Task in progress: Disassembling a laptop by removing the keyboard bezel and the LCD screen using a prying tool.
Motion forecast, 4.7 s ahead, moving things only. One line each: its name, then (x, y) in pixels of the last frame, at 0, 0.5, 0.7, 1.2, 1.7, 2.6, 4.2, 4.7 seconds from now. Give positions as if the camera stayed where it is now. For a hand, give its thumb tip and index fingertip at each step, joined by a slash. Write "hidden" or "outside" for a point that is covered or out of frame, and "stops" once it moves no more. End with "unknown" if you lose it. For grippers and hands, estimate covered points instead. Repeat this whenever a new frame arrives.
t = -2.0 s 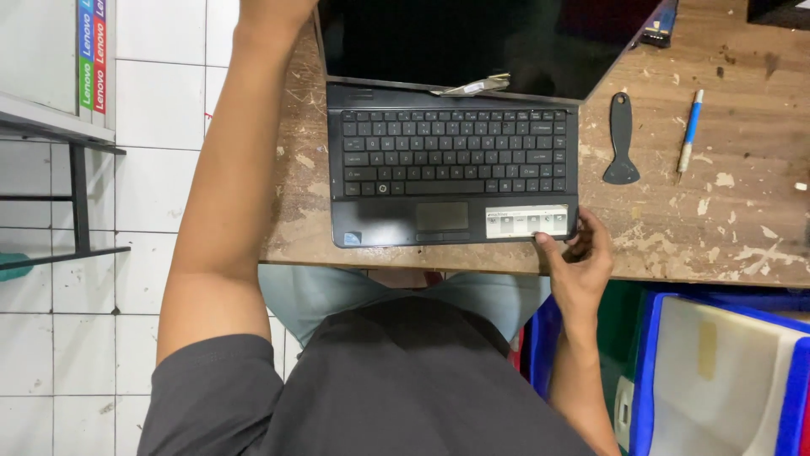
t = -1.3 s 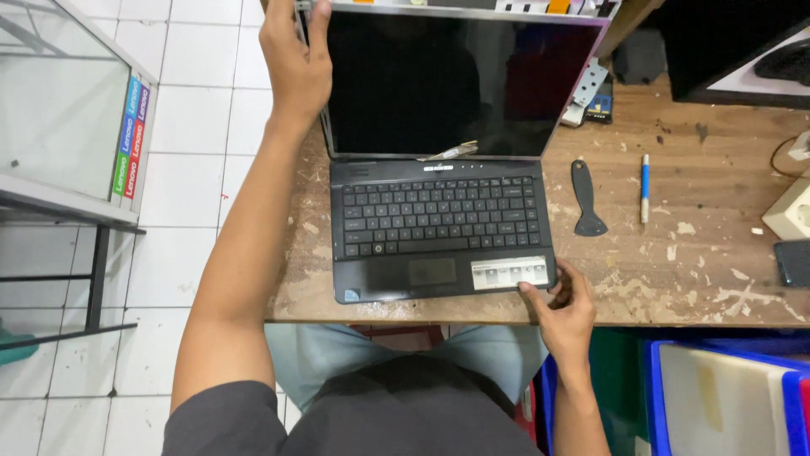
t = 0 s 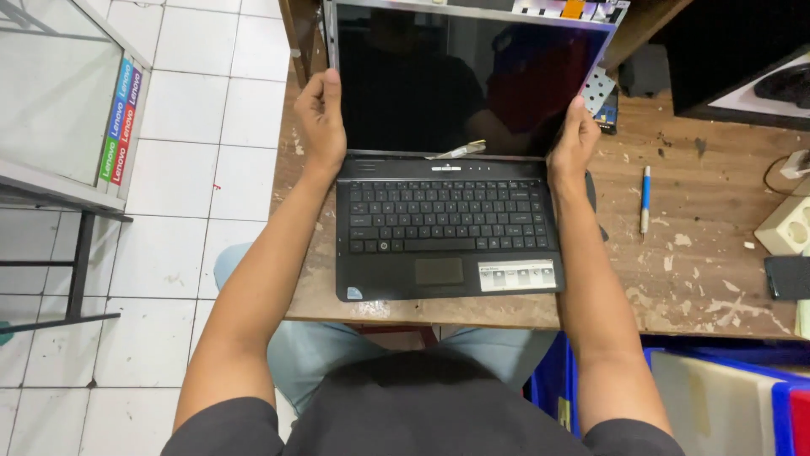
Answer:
LCD screen panel: (458, 79) (451, 89) (451, 94) (447, 105) (447, 118) (454, 121) hidden (454, 104)
left hand: (331, 74)/(339, 107) (330, 83)/(330, 122) (330, 82)/(327, 124) (332, 77)/(319, 124) (333, 90)/(332, 123) (348, 96)/(356, 106) unknown
right hand: (581, 100)/(567, 128) (581, 91)/(571, 124) (583, 90)/(573, 121) (576, 85)/(573, 119) (576, 97)/(577, 128) (545, 195)/(553, 195) (525, 202)/(523, 183) (525, 189)/(520, 179)

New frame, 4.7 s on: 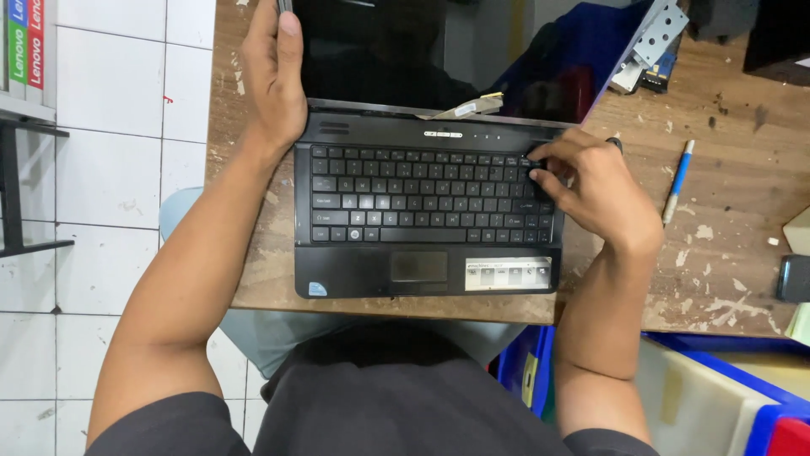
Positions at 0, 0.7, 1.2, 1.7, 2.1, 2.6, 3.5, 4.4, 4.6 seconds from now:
LCD screen panel: (458, 51) (447, 37) (447, 41) (447, 41) (447, 41) (447, 41) (447, 41) (447, 41) (450, 48)
blue craft knife: (678, 184) (676, 183) (670, 180) (664, 172) (663, 155) (649, 151) (632, 130) (594, 158) (594, 158)
left hand: (286, 21)/outside (270, 6)/outside (446, 190)/(431, 143) (455, 194)/(438, 152) (457, 185)/(438, 148) (457, 185)/(433, 149) (461, 202)/(442, 150) (274, 5)/outside (280, 4)/(278, 18)
right hand: (536, 173)/(531, 159) (640, 189)/(666, 192) (654, 187)/(673, 190) (661, 176)/(669, 178) (662, 170)/(670, 159) (641, 159)/(662, 128) (631, 141)/(621, 137) (562, 165)/(574, 137) (561, 154)/(576, 129)

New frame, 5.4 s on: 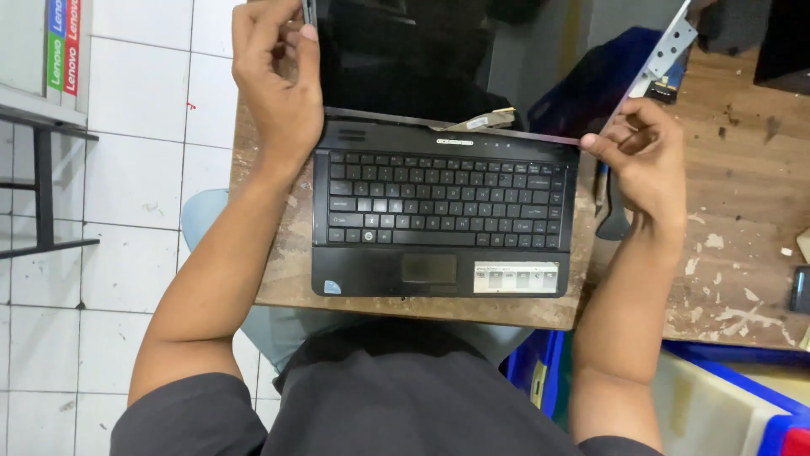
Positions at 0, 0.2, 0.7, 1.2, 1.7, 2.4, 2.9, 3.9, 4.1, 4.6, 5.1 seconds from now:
LCD screen panel: (475, 57) (484, 46) (491, 75) (497, 167) (498, 156) (546, 52) (517, 7) (508, 8) (512, 10) (563, 3) (703, 27)
left hand: (304, 23)/outside (305, 23)/outside (301, 45)/(306, 65) (304, 158)/(315, 135) (306, 128)/(333, 101) outside (446, 97)/(452, 75) (461, 130)/(454, 128) (465, 139)/(457, 135) (457, 149)/(452, 141) (444, 151)/(447, 139)
right hand: (584, 139)/(607, 125) (582, 144)/(609, 133) (580, 145)/(606, 142) (613, 183)/(604, 147) (581, 168)/(566, 132) (573, 126)/(598, 108) (569, 112)/(580, 92) (574, 108)/(588, 88) (575, 109)/(590, 89) (609, 104)/(629, 84) (734, 110)/(778, 68)

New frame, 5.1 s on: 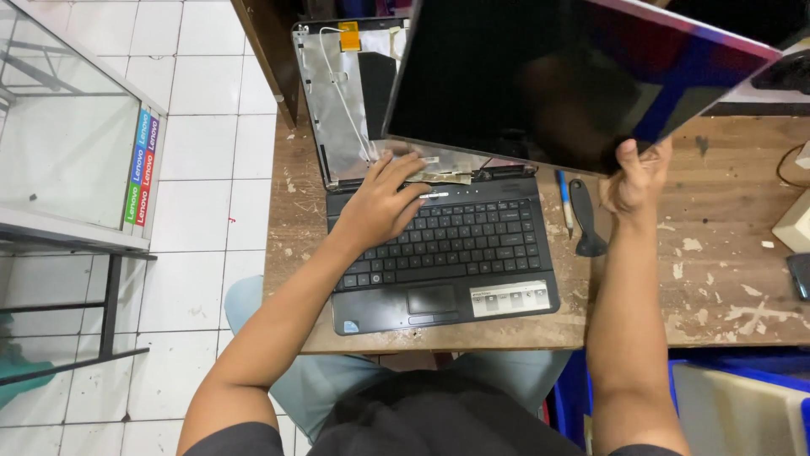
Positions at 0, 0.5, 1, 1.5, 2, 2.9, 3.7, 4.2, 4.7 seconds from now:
LCD screen panel: (557, 82) (597, 73) (483, 132) (459, 175) (443, 189) (439, 198) (446, 200) (450, 200) (444, 206)
left hand: (425, 199)/(425, 190) (408, 191)/(408, 180) (361, 170)/(373, 170) (343, 167)/(337, 154) (344, 166)/(326, 149) (351, 175)/(328, 166) (329, 172)/(331, 187) (335, 170)/(336, 186) (360, 174)/(331, 179)
right hand: (630, 130)/(649, 98) (664, 122)/(660, 97) (581, 136)/(585, 117) (557, 156)/(553, 145) (541, 171)/(556, 141) (538, 166)/(557, 150) (571, 151)/(586, 154) (563, 149)/(583, 149) (547, 160)/(576, 142)

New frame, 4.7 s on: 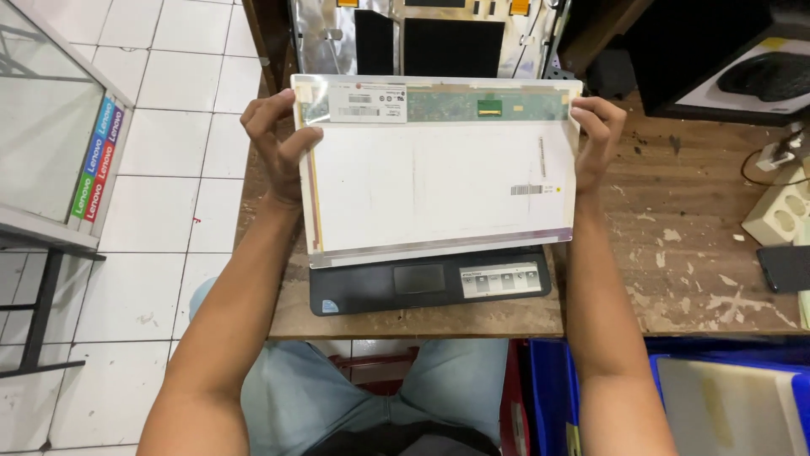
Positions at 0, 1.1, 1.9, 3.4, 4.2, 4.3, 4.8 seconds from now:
LCD screen panel: (437, 170) (552, 111) (663, 214) (639, 218) stops
left hand: (347, 134)/(317, 132) (356, 146)/(366, 124) (375, 141)/(368, 147) (380, 164)/(381, 155) (377, 156)/(380, 135) (368, 138)/(366, 131) (262, 91)/(272, 84)
right hand: (542, 128)/(571, 108) (685, 151)/(675, 132) (693, 305)/(703, 313) (611, 228)/(625, 204) (528, 151)/(530, 148) (522, 159)/(524, 158) (519, 165)/(521, 164)

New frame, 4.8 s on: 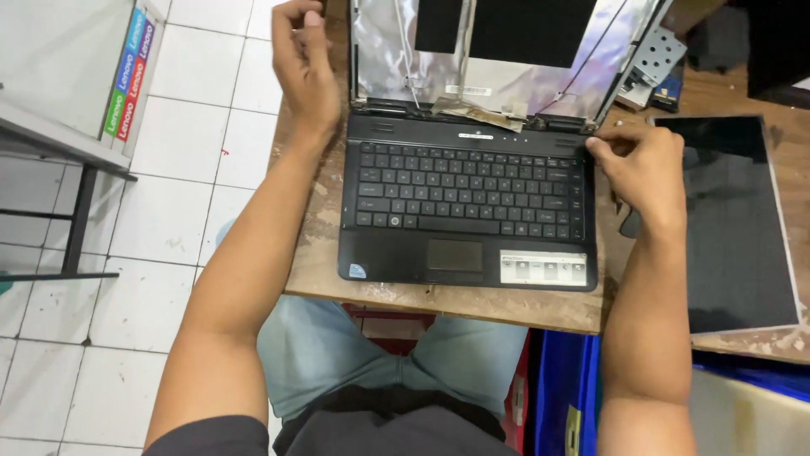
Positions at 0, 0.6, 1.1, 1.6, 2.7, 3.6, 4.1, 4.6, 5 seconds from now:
left hand: (310, 17)/(322, 9) (344, 30)/(365, 49) (354, 34)/(350, 70) (353, 33)/(356, 66) (344, 36)/(343, 72) (355, 31)/(366, 53) (357, 31)/(369, 37) (448, 109)/(451, 100) (451, 132)/(450, 124)
right hand: (590, 140)/(593, 140) (603, 130)/(603, 134) (613, 106)/(634, 73) (613, 106)/(625, 79) (616, 105)/(649, 63) (611, 106)/(636, 72) (607, 107)/(629, 77) (558, 138)/(563, 121) (594, 135)/(599, 129)

